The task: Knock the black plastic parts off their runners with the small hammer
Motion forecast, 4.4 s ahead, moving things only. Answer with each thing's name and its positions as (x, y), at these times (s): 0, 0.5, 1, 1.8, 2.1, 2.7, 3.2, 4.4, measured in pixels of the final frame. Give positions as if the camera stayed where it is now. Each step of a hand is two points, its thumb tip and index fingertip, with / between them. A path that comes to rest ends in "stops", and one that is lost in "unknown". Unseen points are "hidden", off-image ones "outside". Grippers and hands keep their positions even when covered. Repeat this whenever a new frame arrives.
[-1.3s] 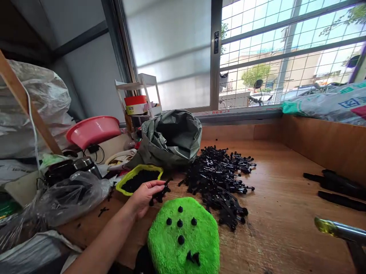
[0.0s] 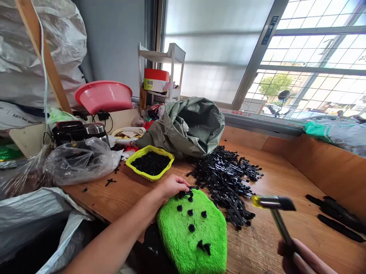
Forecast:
small hammer with yellow tip: hidden (219, 194) (202, 198) (206, 199) (213, 196) (208, 204) (208, 197) (223, 214)
black plastic runner with parts: (186, 193) (187, 193) (185, 193) (185, 194) (181, 190) (181, 197) (181, 197) (179, 214)
left hand: (189, 191)/(193, 190) (190, 191)/(193, 190) (190, 191)/(193, 190) (190, 192)/(189, 189) (182, 192)/(179, 185) (182, 197)/(176, 190) (183, 197)/(175, 189) (188, 207)/(186, 208)

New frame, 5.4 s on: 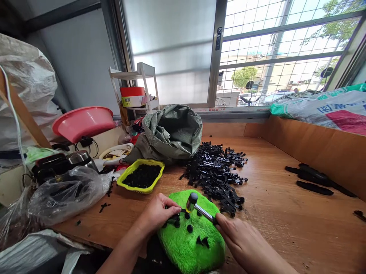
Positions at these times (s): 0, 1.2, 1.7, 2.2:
small hammer with yellow tip: (200, 209) (225, 208) (222, 212) (204, 223)
black plastic runner with parts: (176, 218) (185, 206) stops
left hand: (180, 210)/(181, 212) (192, 206)/(182, 200) (191, 207)/(181, 200) (192, 208)/(179, 200)
right hand: (219, 224)/(220, 234) (241, 234)/(233, 235) (239, 237)/(235, 246) (230, 246)/(219, 236)

